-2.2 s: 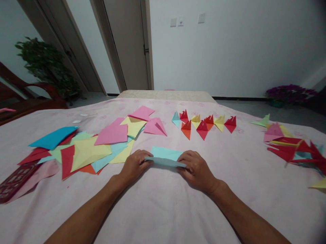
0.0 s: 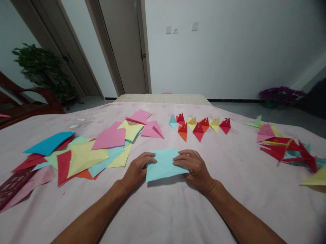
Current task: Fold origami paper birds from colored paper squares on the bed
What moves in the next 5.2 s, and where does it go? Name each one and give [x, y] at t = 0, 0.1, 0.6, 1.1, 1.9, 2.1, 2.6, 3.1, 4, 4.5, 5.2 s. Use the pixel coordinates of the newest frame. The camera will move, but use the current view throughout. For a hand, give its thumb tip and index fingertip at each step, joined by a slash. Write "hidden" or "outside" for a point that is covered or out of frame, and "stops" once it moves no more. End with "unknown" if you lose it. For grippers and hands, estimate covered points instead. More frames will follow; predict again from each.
light blue paper square: [166, 165] [165, 163] [165, 156] [165, 156] [166, 168] [166, 162] [165, 161] [165, 157] stops
left hand: [152, 166]/[156, 163] [150, 164]/[156, 162] [151, 159]/[148, 159] [151, 159]/[153, 150] [152, 163]/[153, 163] [147, 155]/[152, 153] [144, 166]/[150, 166] [145, 167]/[151, 164] [150, 162]/[151, 161] [153, 168]/[158, 164] [156, 177]/[164, 169]
right hand: [180, 166]/[173, 164] [178, 166]/[172, 163] [181, 158]/[179, 146] [180, 158]/[178, 146] [183, 164]/[179, 163] [183, 165]/[176, 167] [181, 175]/[169, 169] [174, 168]/[180, 175] [178, 167]/[175, 159] [174, 175]/[166, 171] [176, 174]/[172, 169]

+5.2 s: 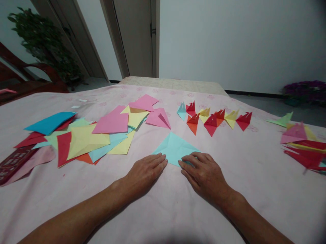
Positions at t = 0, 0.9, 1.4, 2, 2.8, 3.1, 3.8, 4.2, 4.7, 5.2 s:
light blue paper square: [174, 149] [175, 145] [179, 149] [179, 151] [180, 154] [181, 153] [181, 154] [174, 153] stops
left hand: [161, 170]/[170, 163] [162, 153]/[164, 147] [167, 164]/[169, 150] [166, 161]/[170, 150] [163, 155]/[167, 148] [164, 155]/[167, 147] [169, 170]/[174, 148] [170, 168]/[173, 148] [175, 160]/[178, 144] [178, 166]/[176, 141]
right hand: [184, 170]/[179, 164] [183, 160]/[176, 157] [180, 138]/[185, 125] [178, 139]/[175, 137] [186, 144]/[174, 143] [189, 147]/[174, 142] [185, 145]/[180, 146] [180, 157]/[176, 149] [182, 158]/[177, 146] [182, 159]/[178, 145]

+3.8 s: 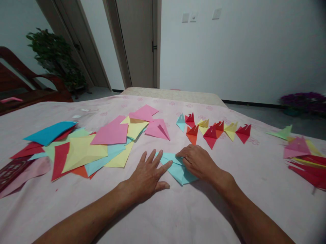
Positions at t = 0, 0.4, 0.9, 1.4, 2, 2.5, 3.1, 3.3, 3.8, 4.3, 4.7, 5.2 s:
light blue paper square: [179, 169] [172, 166] [173, 165] [174, 166] [175, 166] [179, 165] [178, 167] [175, 159] [174, 163] [172, 170] [178, 172] [180, 171]
left hand: [167, 187]/[173, 162] [168, 184]/[171, 161] [173, 175]/[176, 157] [177, 182]/[175, 153] [178, 188]/[174, 150] [179, 189]/[174, 150] [171, 159]/[170, 151] [161, 152]/[161, 154] [159, 162]/[159, 161] [155, 169]/[153, 145] [169, 186]/[175, 173] [169, 190]/[175, 171]
right hand: [184, 158]/[178, 160] [178, 171]/[175, 163] [181, 173]/[176, 159] [181, 174]/[176, 158] [181, 176]/[181, 159] [182, 175]/[188, 158] [183, 176]/[190, 158] [183, 178]/[189, 160] [191, 178]/[191, 156] [198, 180]/[187, 179] [194, 179]/[188, 181] [185, 156]/[188, 143]

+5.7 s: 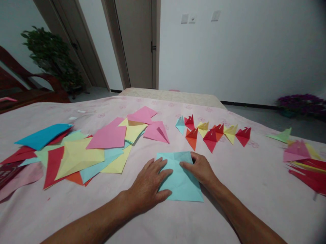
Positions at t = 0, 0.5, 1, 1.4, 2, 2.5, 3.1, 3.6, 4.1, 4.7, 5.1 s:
light blue paper square: [179, 177] [176, 179] [175, 180] [172, 180] [175, 175] [182, 171] [184, 170] [178, 170] [180, 167] [186, 179] [181, 164]
left hand: [168, 194]/[173, 172] [161, 176]/[164, 163] [161, 171]/[165, 157] [159, 167]/[163, 155] [156, 163]/[161, 155] [163, 168]/[167, 164] [164, 162]/[165, 163] [168, 168]/[174, 165] [166, 192]/[173, 170] [182, 170]/[182, 160] [170, 162]/[171, 159]
right hand: [182, 162]/[181, 161] [187, 166]/[176, 161] [191, 173]/[177, 165] [191, 174]/[182, 177] [182, 187]/[173, 186] [182, 193]/[178, 190] [188, 177]/[197, 190] [189, 179]/[178, 166] [191, 185]/[178, 173] [194, 192]/[188, 173] [197, 169]/[205, 152]

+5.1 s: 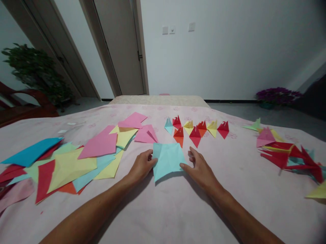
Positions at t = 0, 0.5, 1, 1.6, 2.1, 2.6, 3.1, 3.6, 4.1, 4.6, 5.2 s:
light blue paper square: [169, 161] [170, 168] [168, 167] [166, 171] [164, 172] [163, 172] [160, 169] [168, 165] [170, 159] [171, 159] [167, 159]
left hand: [159, 160]/[159, 158] [157, 170]/[163, 162] [159, 173]/[162, 163] [153, 164]/[154, 153] [152, 158]/[154, 152] [150, 160]/[154, 152] [147, 160]/[154, 154] [157, 163]/[160, 158] [156, 157]/[157, 158] [156, 157]/[157, 156] [156, 162]/[164, 156]

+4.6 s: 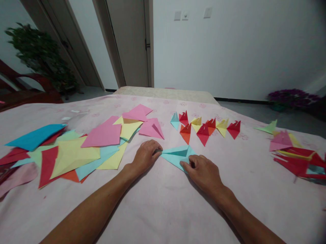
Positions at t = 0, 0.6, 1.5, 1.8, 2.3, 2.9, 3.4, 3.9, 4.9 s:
light blue paper square: [178, 156] [173, 155] [177, 158] [183, 160] [170, 152] [174, 160] [176, 167] [176, 168] [167, 171]
left hand: [162, 152]/[163, 151] [162, 157]/[170, 152] [162, 150]/[160, 149] [177, 158]/[175, 147] [160, 156]/[159, 155] [162, 172]/[168, 164] [167, 179]/[170, 166] [165, 173]/[169, 162] [159, 158]/[161, 148]
right hand: [183, 161]/[192, 169] [182, 164]/[172, 154] [192, 165]/[183, 157] [201, 162]/[193, 157] [203, 154]/[200, 146] [188, 163]/[186, 152] [187, 163]/[182, 153] [182, 156]/[176, 148] [181, 163]/[167, 156]

